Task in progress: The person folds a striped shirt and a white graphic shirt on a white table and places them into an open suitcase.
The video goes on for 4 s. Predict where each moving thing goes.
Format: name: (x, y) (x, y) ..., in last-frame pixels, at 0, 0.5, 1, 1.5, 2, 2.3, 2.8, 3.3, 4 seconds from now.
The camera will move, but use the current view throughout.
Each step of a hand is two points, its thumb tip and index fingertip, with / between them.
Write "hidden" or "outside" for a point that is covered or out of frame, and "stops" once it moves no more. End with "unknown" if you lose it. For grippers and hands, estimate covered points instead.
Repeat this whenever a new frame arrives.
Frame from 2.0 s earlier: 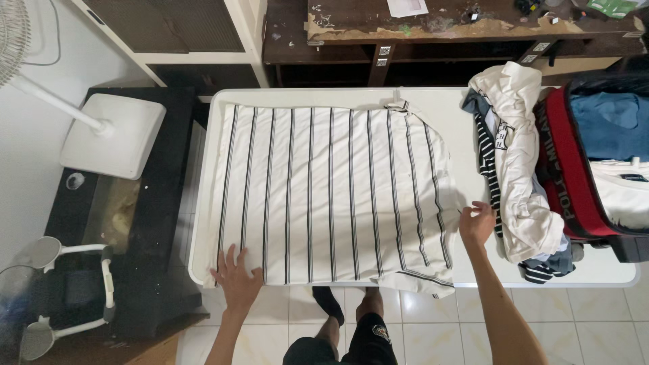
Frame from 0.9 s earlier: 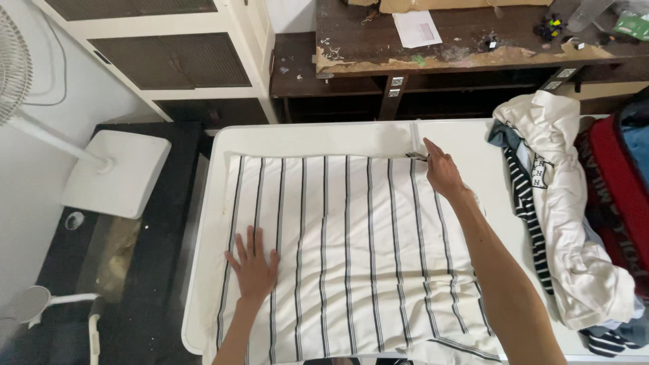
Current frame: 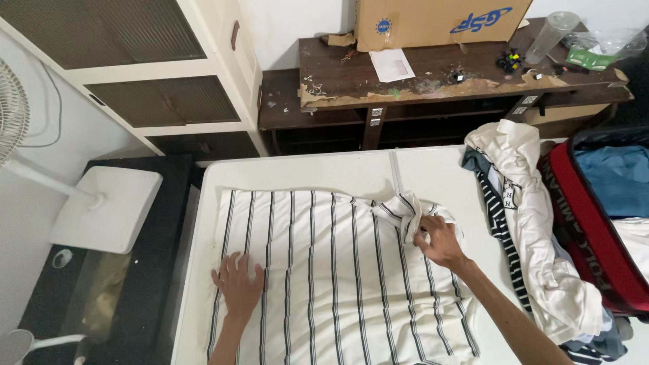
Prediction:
white shirt with dark stripes: (337, 286) (342, 280) (350, 267) (343, 264) (340, 254) (336, 249) (339, 264) (344, 260) (339, 265)
left hand: (257, 267)/(246, 256) (257, 241)/(247, 221) (261, 233)/(253, 206) (267, 219)/(251, 200) (280, 215)/(263, 196) (294, 224)/(277, 205) (254, 312)/(236, 291) (306, 342)/(292, 314) (270, 342)/(255, 325)
right hand: (416, 235)/(419, 227) (389, 208)/(416, 222) (431, 142)/(432, 137) (395, 202)/(405, 181) (391, 186)/(400, 165) (363, 205)/(367, 182) (447, 260)/(455, 237) (388, 314)/(388, 291) (464, 341)/(466, 326)

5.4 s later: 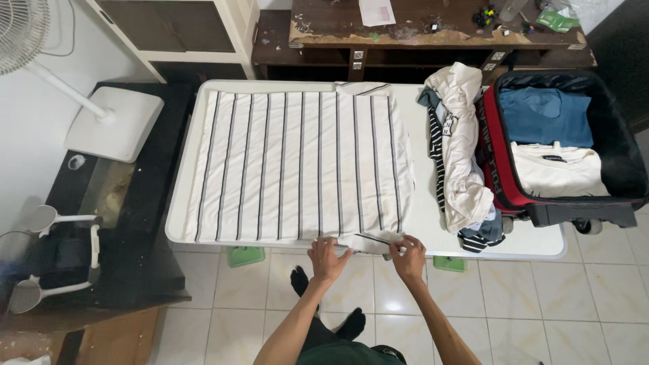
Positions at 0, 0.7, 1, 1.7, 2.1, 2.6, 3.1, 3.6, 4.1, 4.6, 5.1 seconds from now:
left hand: (348, 251)/(336, 244) (348, 235)/(344, 237) (339, 253)/(337, 254) (235, 248)/(230, 244) (240, 236)/(232, 222) (212, 234)/(205, 225) (226, 230)/(219, 213) (230, 234)/(221, 213) (230, 234)/(224, 213) (228, 230)/(214, 212) (213, 226)/(204, 211)
right hand: (392, 248)/(396, 245) (382, 244)/(391, 246) (395, 239)/(397, 243) (393, 246)/(394, 243) (367, 237)/(370, 223) (370, 239)/(373, 229) (403, 188)/(407, 184) (384, 176)/(383, 163) (425, 177)/(426, 182) (388, 208)/(397, 195) (336, 216)/(336, 213)

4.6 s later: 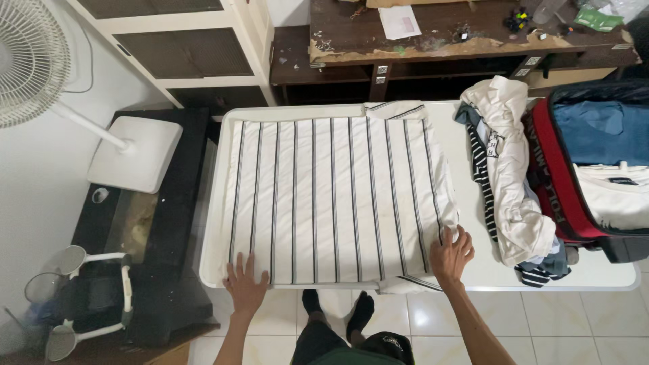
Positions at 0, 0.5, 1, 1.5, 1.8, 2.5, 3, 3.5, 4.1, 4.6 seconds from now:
left hand: (265, 275)/(250, 256) (251, 272)/(240, 257) (248, 282)/(235, 265) (233, 284)/(221, 275) (234, 278)/(224, 280) (228, 281)/(225, 275) (220, 287)/(220, 277) (219, 281)/(218, 274) (219, 281)/(219, 273) (212, 255)/(207, 254)
right hand: (437, 243)/(446, 228) (380, 255)/(380, 252) (438, 260)/(442, 260) (453, 264)/(465, 257) (453, 264)/(464, 264) (461, 269)/(468, 266) (458, 265)/(455, 260) (461, 272)/(461, 263) (469, 268)/(471, 266) (474, 242)/(473, 240)

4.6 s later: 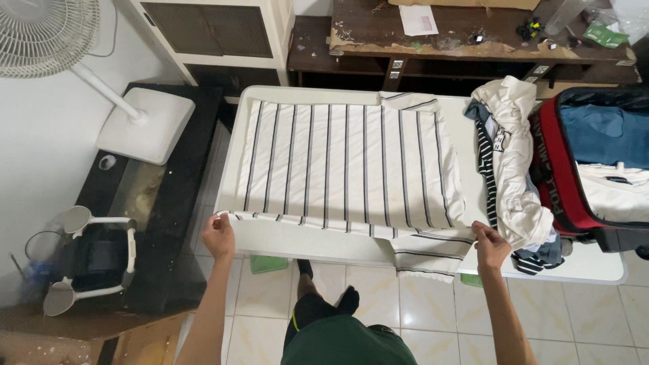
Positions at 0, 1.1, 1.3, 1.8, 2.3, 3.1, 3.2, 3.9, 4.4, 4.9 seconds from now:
left hand: (226, 215)/(221, 214) (244, 216)/(237, 222) (245, 222)/(239, 231) (246, 222)/(236, 226) (241, 211)/(241, 223) (244, 207)/(241, 209) (243, 205)/(240, 206) (248, 215)/(252, 203) (248, 212)/(245, 192) (245, 217)/(246, 191)
right hand: (476, 225)/(476, 224) (452, 235)/(460, 236) (455, 244)/(462, 248) (454, 251)/(466, 251) (472, 207)/(469, 203) (460, 185)/(450, 189) (462, 186)/(451, 183) (456, 212)/(445, 202) (452, 215)/(452, 196) (466, 224)/(450, 211)

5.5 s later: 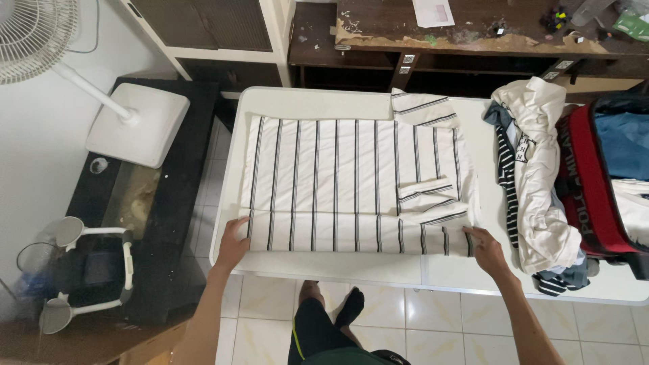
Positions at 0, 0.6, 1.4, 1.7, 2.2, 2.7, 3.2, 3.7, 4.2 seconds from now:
left hand: (245, 241)/(249, 219) (244, 241)/(249, 219) (245, 237)/(246, 212) (273, 237)/(271, 221) (306, 254)/(296, 232) (272, 253)/(257, 235) (309, 244)/(299, 221) (267, 240)/(250, 219) (274, 243)/(258, 222)
right hand: (481, 248)/(463, 230) (471, 239)/(455, 221) (470, 233)/(476, 205) (426, 242)/(432, 224) (370, 259)/(371, 236) (467, 268)/(481, 249) (368, 256)/(373, 233) (438, 253)/(443, 231) (449, 255)/(463, 238)

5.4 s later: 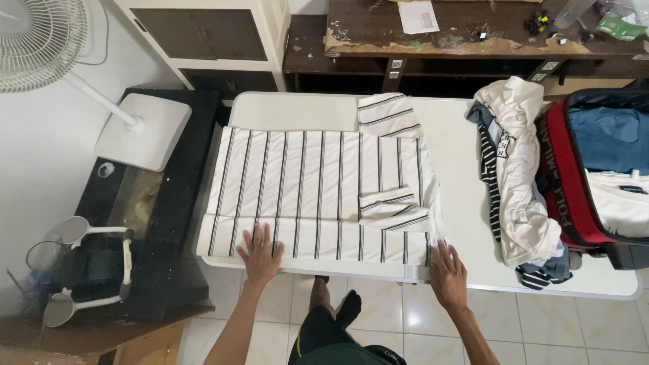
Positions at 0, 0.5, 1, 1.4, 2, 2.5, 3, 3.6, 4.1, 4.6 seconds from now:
left hand: (282, 246)/(266, 225) (306, 237)/(305, 229) (359, 211)/(354, 211) (364, 219)/(354, 212) (363, 211)/(356, 209) (361, 201)/(358, 202) (361, 196)/(357, 193) (359, 219)/(367, 221) (366, 242)/(363, 232) (367, 254)/(366, 222)
right hand: (433, 266)/(433, 248) (435, 237)/(433, 231) (419, 201)/(422, 209) (409, 206)/(418, 218) (409, 199)/(408, 205) (411, 193)/(409, 194) (408, 192)/(405, 192) (424, 204)/(412, 213) (419, 243)/(417, 230) (420, 251)/(421, 220)

